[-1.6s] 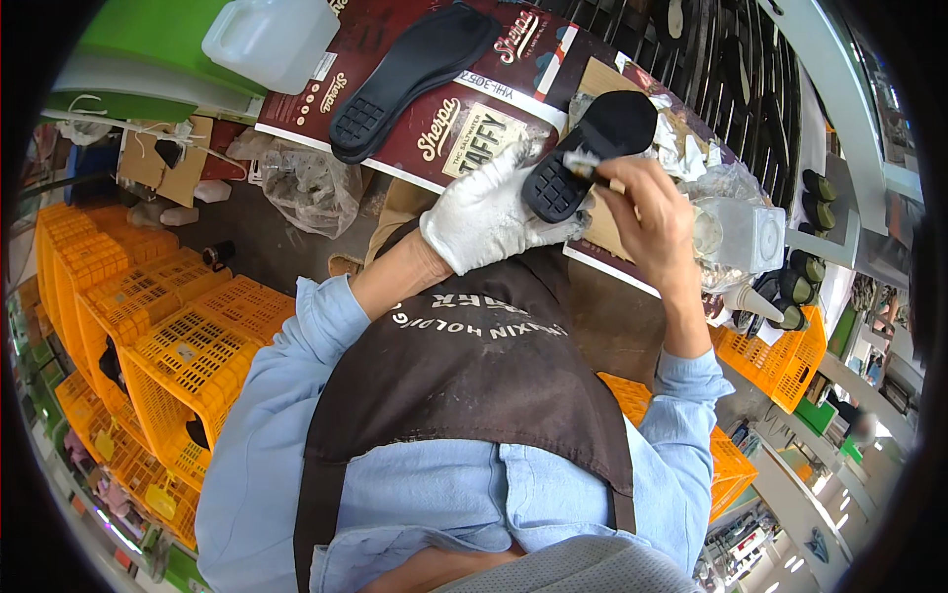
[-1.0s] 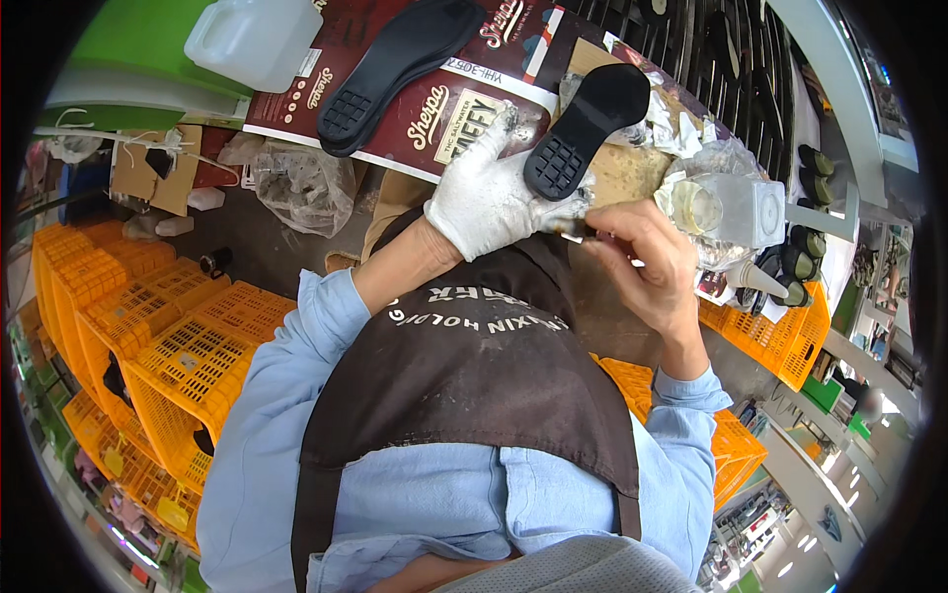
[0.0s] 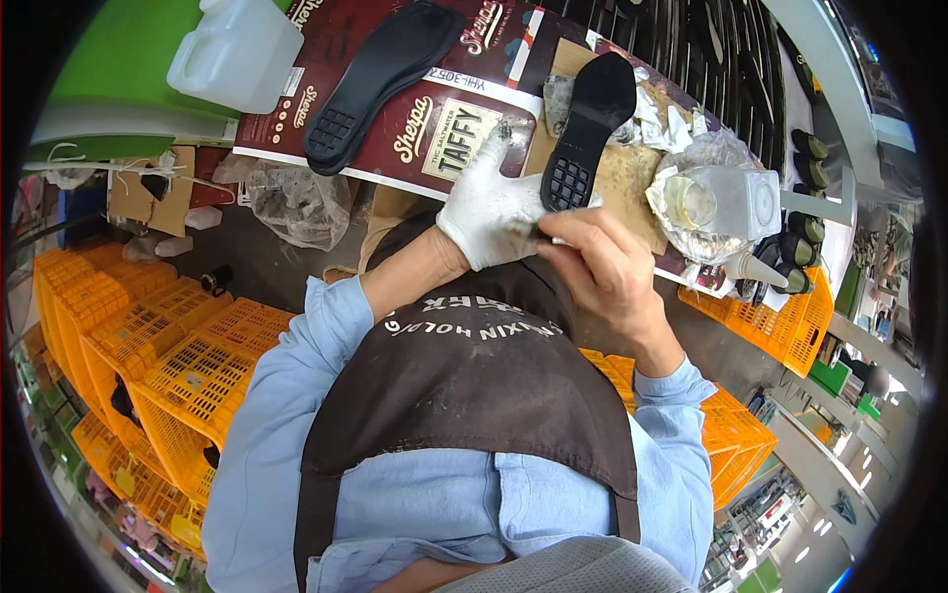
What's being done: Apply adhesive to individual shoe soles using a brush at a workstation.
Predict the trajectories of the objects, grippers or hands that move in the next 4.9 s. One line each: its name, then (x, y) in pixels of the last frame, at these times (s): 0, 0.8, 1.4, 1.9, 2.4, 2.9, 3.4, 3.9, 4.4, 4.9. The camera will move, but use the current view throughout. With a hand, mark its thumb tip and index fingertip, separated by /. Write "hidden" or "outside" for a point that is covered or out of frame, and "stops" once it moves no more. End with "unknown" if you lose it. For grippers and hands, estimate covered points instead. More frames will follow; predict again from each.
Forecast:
small adhesive brush: (539, 234) (612, 160) (649, 97) (612, 104) (656, 72) (613, 69) (567, 119) (565, 105) (613, 67) (610, 111)
black shoe sole: (587, 130) (587, 132) (585, 129) (579, 137) (565, 147) (557, 154) (550, 164) (557, 159) (568, 149) (567, 153)
left hand: (499, 124)/(587, 157) (504, 130)/(589, 169) (528, 166)/(573, 178) (519, 175)/(562, 183) (491, 178)/(538, 181) (471, 175)/(515, 175) (468, 164)/(513, 163) (474, 151)/(530, 164) (478, 148)/(536, 165) (481, 150)/(537, 165)
right hand: (550, 234)/(553, 216) (616, 166)/(625, 152) (655, 96)/(665, 86) (642, 88)/(645, 78) (650, 67)/(655, 61) (625, 61)/(629, 49) (596, 82)/(589, 70) (577, 96)/(567, 81) (619, 67)/(612, 52) (631, 94)/(627, 83)

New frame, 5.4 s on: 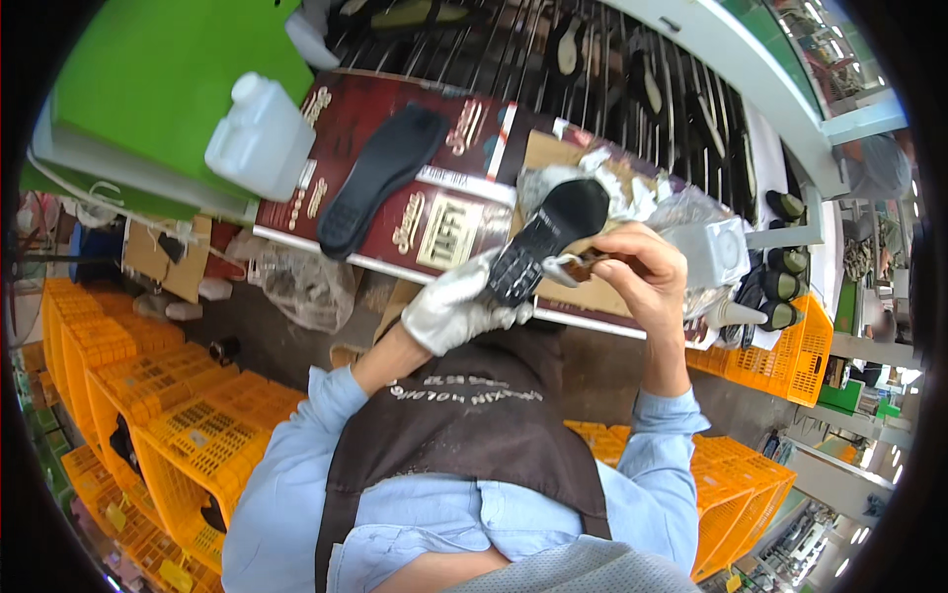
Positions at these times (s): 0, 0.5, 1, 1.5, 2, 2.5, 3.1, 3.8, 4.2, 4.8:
small adhesive brush: (572, 267) (667, 247) (679, 275) (690, 261) (658, 261) (668, 266) (668, 260) (574, 231) (586, 218) (595, 184)
black shoe sole: (544, 239) (589, 103) hidden hidden hidden hidden hidden hidden hidden hidden
black shoe sole: (379, 173) (379, 173) (379, 173) (379, 173) (380, 165) (375, 171) (507, 189) (558, 242) (551, 242) (545, 243)
left hand: (480, 268)/(522, 253) (483, 178)/(546, 156) (731, 101)/(734, 123) (378, 185)/(353, 150) (352, 222)/(338, 187) (329, 195)/(327, 187) (490, 259)/(491, 230) (541, 314)/(548, 281) (529, 316)/(537, 276) (516, 314)/(525, 273)
right hand: (598, 258)/(600, 237) (683, 257)/(690, 241) (693, 282)/(702, 269) (697, 268)/(707, 258) (661, 267)/(669, 259) (672, 276)/(683, 264) (673, 271)/(679, 260) (586, 236)/(590, 220) (614, 209)/(617, 198) (621, 171)/(622, 159)

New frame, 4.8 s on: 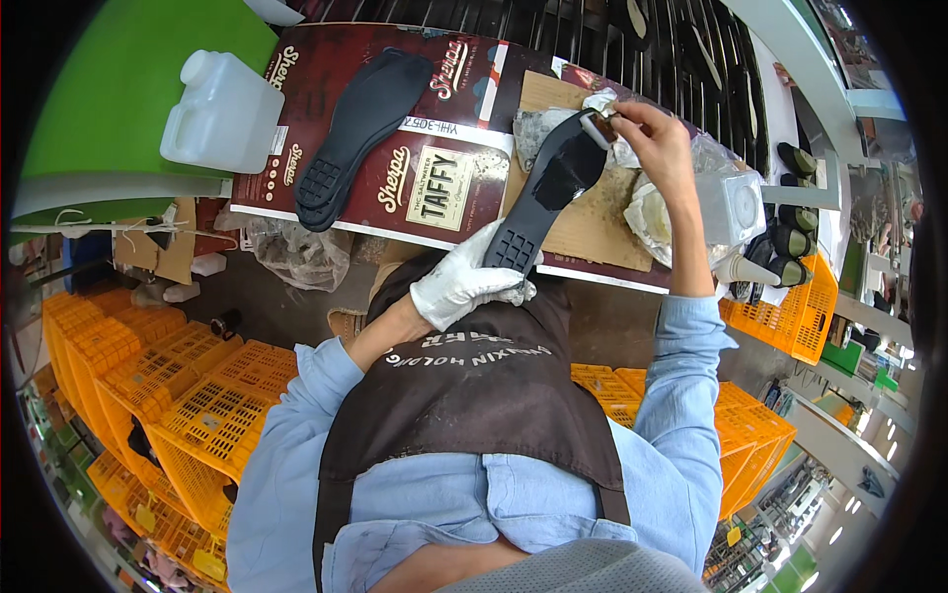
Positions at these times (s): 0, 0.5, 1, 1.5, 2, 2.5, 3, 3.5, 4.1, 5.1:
small adhesive brush: (600, 127) (595, 106) (562, 102) (521, 152) (502, 186) (560, 171) (539, 222) (536, 235) (536, 207) (583, 169)
black shoe sole: (547, 193) (541, 192) (537, 193) (526, 204) (522, 206) (534, 174) (545, 175) (553, 172) (565, 169) (566, 167)
left hand: (519, 277)/(526, 227) (507, 272)/(519, 226) (506, 262)/(520, 224) (511, 265)/(526, 226) (511, 261)/(521, 221) (512, 234)/(532, 212) (455, 182)/(529, 187) (463, 175)/(547, 188) (477, 173)/(555, 187) (481, 172)/(567, 197)
right hand: (629, 115)/(629, 101) (609, 103)/(606, 91) (559, 109)/(553, 96) (539, 127)/(533, 113) (532, 152)/(522, 132) (587, 183)/(584, 161) (561, 236)/(560, 213) (558, 259)/(555, 242) (545, 232)/(543, 216) (596, 168)/(607, 152)

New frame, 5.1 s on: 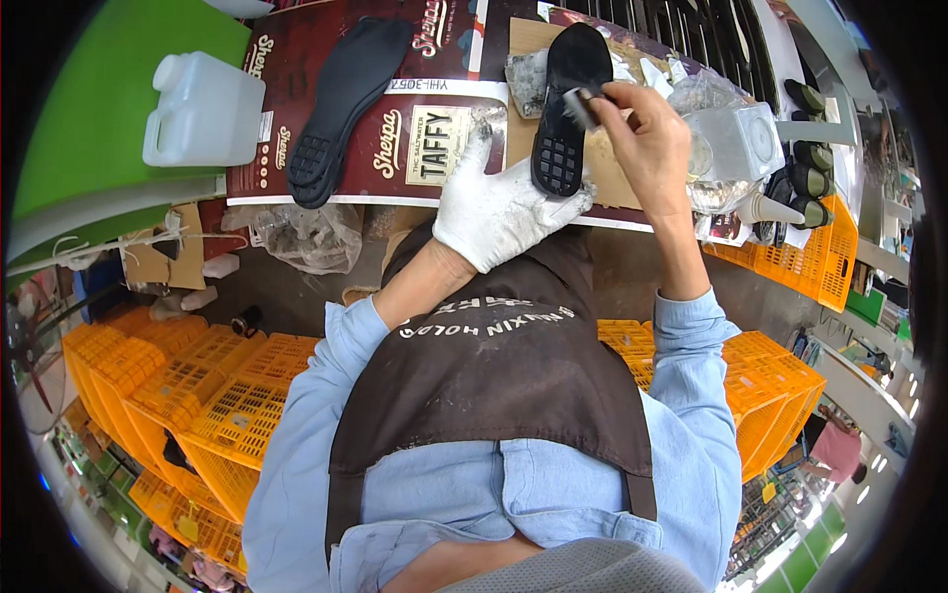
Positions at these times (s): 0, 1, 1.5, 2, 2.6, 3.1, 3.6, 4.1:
small adhesive brush: (585, 107) (634, 53) (604, 34) (553, 72) (514, 97) (500, 115) (560, 38) (566, 50)
black shoe sole: (567, 108) (567, 112) (537, 130) (524, 136) (516, 137) (515, 140) (518, 116) (520, 121)
left hand: (476, 123)/(572, 138) (518, 162)/(543, 135) (460, 177)/(497, 150) (438, 178)/(483, 152) (434, 166)/(480, 140) (429, 158)/(480, 135) (425, 161)/(473, 137) (424, 163)/(471, 140)
right hand: (598, 104)/(607, 87) (625, 49)/(632, 42) (612, 23)/(616, 15) (571, 36)/(564, 26) (527, 61)/(513, 48) (512, 69)/(498, 52) (566, 35)/(558, 21) (581, 36)/(577, 24)

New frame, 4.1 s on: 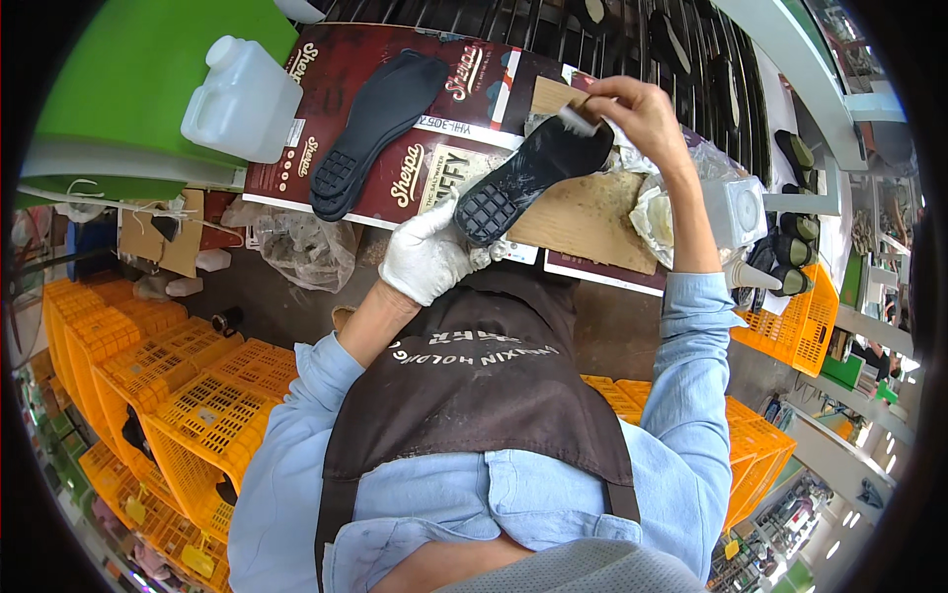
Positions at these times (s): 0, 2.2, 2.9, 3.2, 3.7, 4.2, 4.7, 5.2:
small adhesive brush: (582, 114) (583, 129) (638, 128) (570, 171) (625, 193) (682, 236) (685, 239) (684, 216)
black shoe sole: (533, 175) (537, 179) (540, 182) (542, 178) (553, 169) outside hidden hidden
left hand: (443, 199)/(487, 185) (448, 211)/(490, 184) (457, 218)/(492, 186) (459, 209)/(504, 178) (485, 204)/(514, 163) outside (648, 126)/(651, 128) (371, 178)/(326, 130)
right hand: (598, 103)/(596, 91) (600, 109)/(597, 100) (637, 117)/(642, 112) (595, 181)/(592, 163) (646, 205)/(655, 185) (696, 243)/(702, 231) (694, 248)/(701, 236) (693, 226)/(704, 210)

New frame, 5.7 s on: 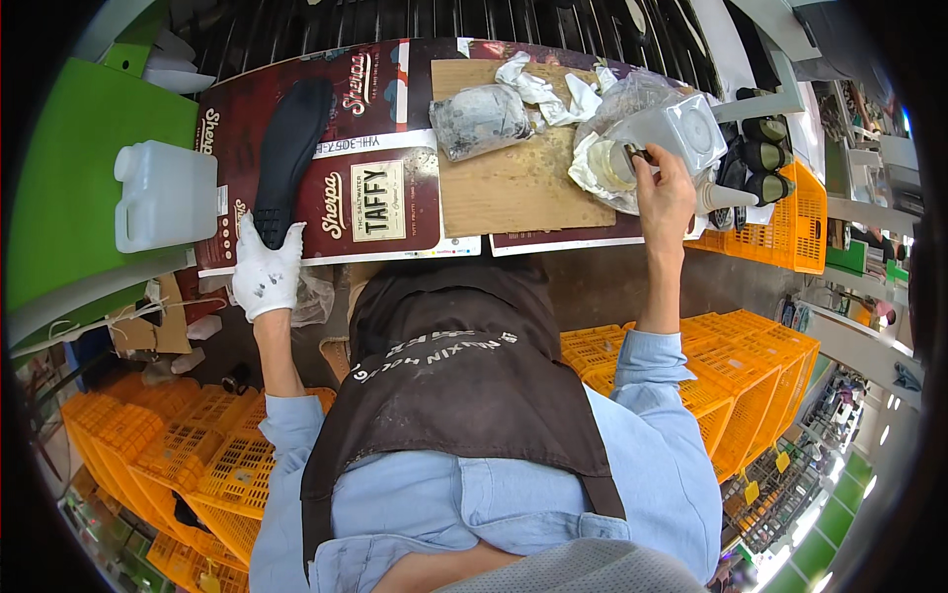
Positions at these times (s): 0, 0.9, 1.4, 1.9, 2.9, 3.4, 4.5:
small adhesive brush: (635, 156) (639, 159) (627, 159) (565, 112) (557, 105) (564, 77) (478, 88)
black shoe sole: (287, 159) (277, 164) (403, 121) (487, 165) (483, 174) (472, 179) (454, 185)
left hand: (298, 226)/(248, 213) (243, 201)/(239, 197) (369, 212)/(378, 191) (486, 250)/(489, 228) (480, 259)/(489, 228) (460, 263)/(470, 227) (439, 253)/(452, 212)
right hand: (640, 160)/(650, 147) (644, 164)/(653, 152) (636, 170)/(643, 158) (582, 125)/(586, 107) (567, 105)/(570, 93) (570, 71)/(574, 60) (488, 76)/(479, 63)

